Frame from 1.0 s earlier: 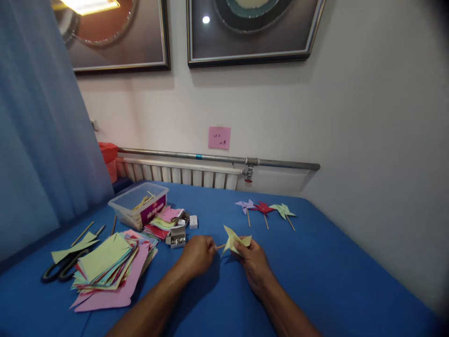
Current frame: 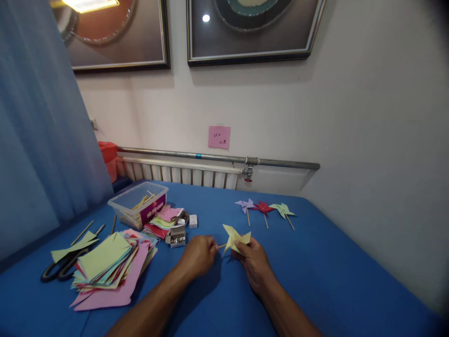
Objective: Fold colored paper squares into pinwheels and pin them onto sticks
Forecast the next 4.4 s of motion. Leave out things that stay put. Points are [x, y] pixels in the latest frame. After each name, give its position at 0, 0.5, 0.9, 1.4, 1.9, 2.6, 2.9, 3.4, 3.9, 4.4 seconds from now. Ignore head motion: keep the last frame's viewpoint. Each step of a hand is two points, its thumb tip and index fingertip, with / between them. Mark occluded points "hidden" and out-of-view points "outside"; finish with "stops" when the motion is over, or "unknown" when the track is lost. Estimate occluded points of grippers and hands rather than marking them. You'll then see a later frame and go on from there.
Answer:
yellow paper pinwheel on a wooden stick: [233, 240] [233, 239] [233, 238] [236, 238] [233, 240] [223, 218] [216, 216] [210, 211] stops
left hand: [215, 246]/[214, 254] [216, 246]/[216, 253] [217, 245]/[217, 252] [216, 245]/[218, 250] [215, 250]/[217, 256] [226, 239]/[221, 243] [221, 233]/[216, 238] [219, 229]/[213, 236] [219, 230]/[213, 236] [222, 236]/[215, 243]
right hand: [232, 239]/[237, 237] [232, 238]/[235, 237] [232, 238]/[236, 237] [232, 239]/[236, 237] [233, 237]/[235, 236] [218, 249]/[224, 261] [216, 255]/[222, 264] [214, 255]/[219, 264] [215, 259]/[219, 266] [217, 257]/[220, 265]

